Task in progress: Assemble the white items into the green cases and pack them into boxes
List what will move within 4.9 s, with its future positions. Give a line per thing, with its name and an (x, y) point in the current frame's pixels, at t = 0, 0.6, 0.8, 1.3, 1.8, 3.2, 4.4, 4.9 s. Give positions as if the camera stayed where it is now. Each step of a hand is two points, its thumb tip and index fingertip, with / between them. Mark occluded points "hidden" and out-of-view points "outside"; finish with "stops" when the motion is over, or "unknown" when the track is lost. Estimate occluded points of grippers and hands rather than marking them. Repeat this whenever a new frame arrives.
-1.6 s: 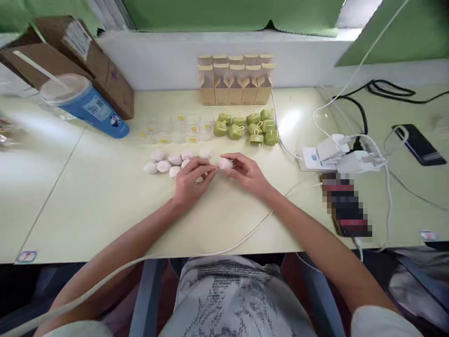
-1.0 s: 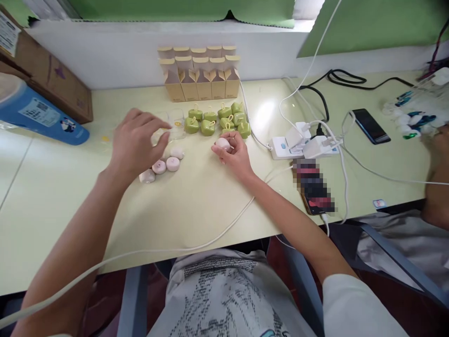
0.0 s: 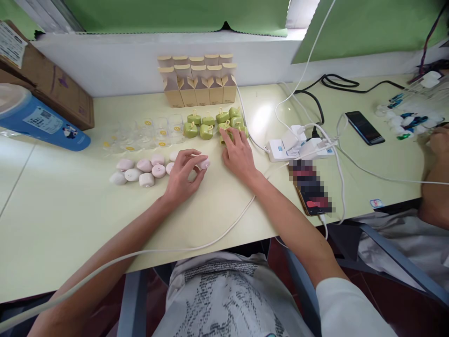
white egg-shaped item: (204, 164) (207, 164) (203, 163) (200, 158) (203, 161) (200, 163) (194, 169) (202, 164)
green case with loop: (227, 137) (223, 143) (223, 142) (205, 152) (206, 158) (206, 157) (198, 162) (196, 160)
left hand: (203, 168)/(207, 158) (205, 170)/(212, 161) (202, 169)/(208, 157) (200, 165)/(203, 150) (203, 166)/(203, 154) (202, 167)/(196, 161) (211, 178)/(195, 161) (201, 170)/(197, 160)
right hand: (229, 147)/(218, 128) (228, 147)/(219, 142) (221, 147)/(222, 142) (209, 149)/(206, 144) (206, 152)/(205, 151) (207, 156)/(197, 155) (197, 178)/(198, 168) (205, 155)/(198, 157)

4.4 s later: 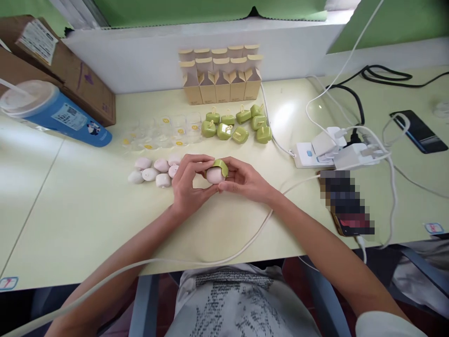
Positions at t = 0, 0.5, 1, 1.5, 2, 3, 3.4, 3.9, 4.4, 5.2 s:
white egg-shaped item: (215, 174) (224, 169) (227, 168) (224, 170) (220, 168) (219, 171) (218, 171) (223, 167) (216, 166) (219, 167)
left hand: (231, 185)/(215, 164) (222, 175)/(218, 163) (215, 172)/(223, 160) (213, 172)/(222, 163) (206, 170)/(218, 160) (215, 173)/(222, 164) (216, 170)/(221, 164) (215, 168)/(221, 161) (216, 172)/(218, 160) (224, 172)/(219, 166)
right hand: (219, 186)/(218, 172) (228, 160)/(218, 160) (219, 167)/(215, 157) (216, 173)/(215, 160) (216, 174)/(217, 162) (222, 174)/(213, 166) (219, 174)/(213, 165) (223, 170)/(216, 165) (224, 167)/(217, 154) (225, 170)/(217, 162)

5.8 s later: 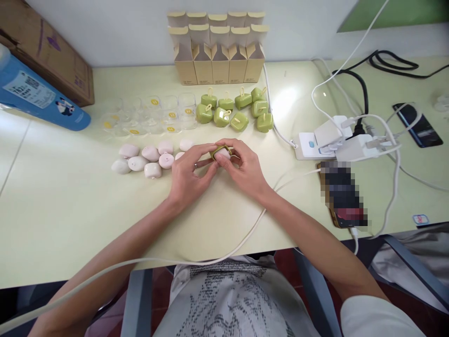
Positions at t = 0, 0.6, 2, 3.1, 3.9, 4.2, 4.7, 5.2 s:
green case with loop: (222, 151) (218, 154) (219, 152) (214, 149) (212, 151) (211, 153) (216, 153) (216, 153)
left hand: (220, 160)/(218, 147) (216, 165)/(217, 143) (212, 160)/(216, 148) (219, 161)/(216, 144) (225, 163)/(214, 146) (230, 170)/(203, 152) (217, 161)/(215, 147) (216, 161)/(216, 153)
right hand: (216, 155)/(215, 145) (215, 160)/(208, 137) (211, 156)/(213, 146) (225, 154)/(212, 141) (224, 149)/(217, 147) (227, 145)/(230, 152) (216, 160)/(217, 148) (211, 156)/(212, 149)

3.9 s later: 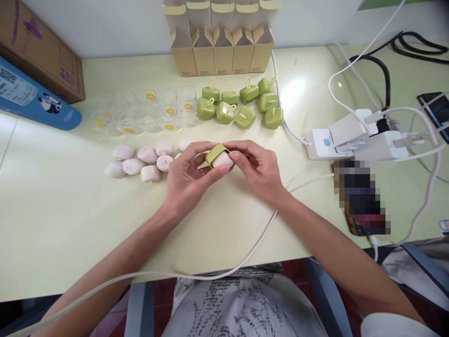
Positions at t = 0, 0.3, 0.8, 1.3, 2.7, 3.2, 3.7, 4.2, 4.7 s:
white egg-shaped item: (222, 161) (224, 163) (230, 155) (228, 156) (230, 150) (230, 158) (236, 165) (243, 153) (251, 158)
green case with loop: (217, 154) (216, 156) (221, 155) (221, 155) (224, 154) (221, 158) (218, 158) (220, 167) (224, 166)
left hand: (231, 168)/(218, 147) (238, 176)/(206, 154) (222, 164)/(220, 148) (220, 164)/(220, 154) (221, 157)/(230, 145) (227, 168)/(224, 149) (223, 170)/(220, 150) (218, 175)/(240, 151) (224, 172)/(238, 159)
right hand: (230, 151)/(221, 148) (234, 148)/(237, 154) (221, 164)/(221, 149) (215, 159)/(215, 150) (228, 146)/(219, 147) (224, 171)/(226, 154) (236, 162)/(228, 159) (256, 164)/(241, 152) (334, 188)/(394, 163)

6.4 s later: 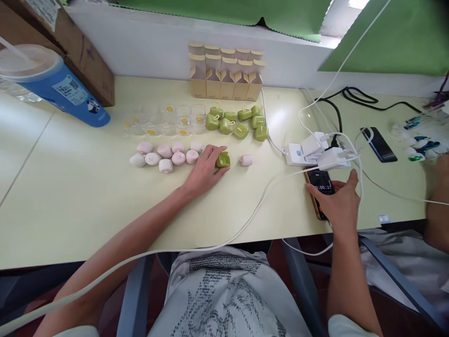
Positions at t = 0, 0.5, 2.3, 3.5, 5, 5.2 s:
white egg-shaped item: (246, 160) (246, 160) (246, 160) (232, 158) (222, 160) (222, 158)
left hand: (225, 167)/(227, 150) (224, 168)/(224, 150) (223, 169)/(223, 156) (230, 170)/(229, 152) (226, 157)/(218, 156) (230, 161)/(223, 153)
right hand: (308, 184)/(353, 170) (266, 180)/(262, 165) (300, 183)/(343, 162) (228, 159)/(229, 157) (227, 168)/(219, 151) (227, 164)/(226, 154)

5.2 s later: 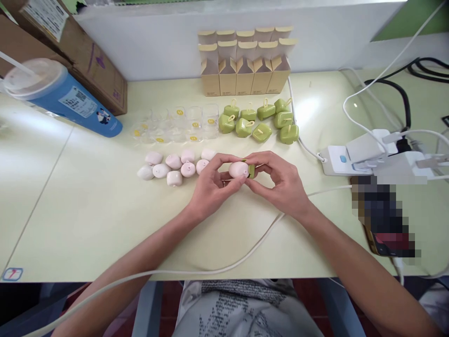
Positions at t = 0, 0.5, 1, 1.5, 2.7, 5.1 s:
white egg-shaped item: (239, 170) (237, 173) (240, 175) (241, 177) (246, 164) (272, 143)
green case with loop: (250, 171) (247, 171) (241, 165) (243, 168) (255, 167) (278, 142)
left hand: (248, 176)/(239, 162) (252, 180)/(240, 167) (245, 180)/(240, 171) (246, 181)/(240, 177) (252, 175)/(238, 163) unknown
right hand: (245, 178)/(243, 164) (245, 181)/(246, 172) (250, 177)/(250, 170) (248, 181)/(255, 180) (259, 165)/(248, 150) (296, 139)/(276, 131)

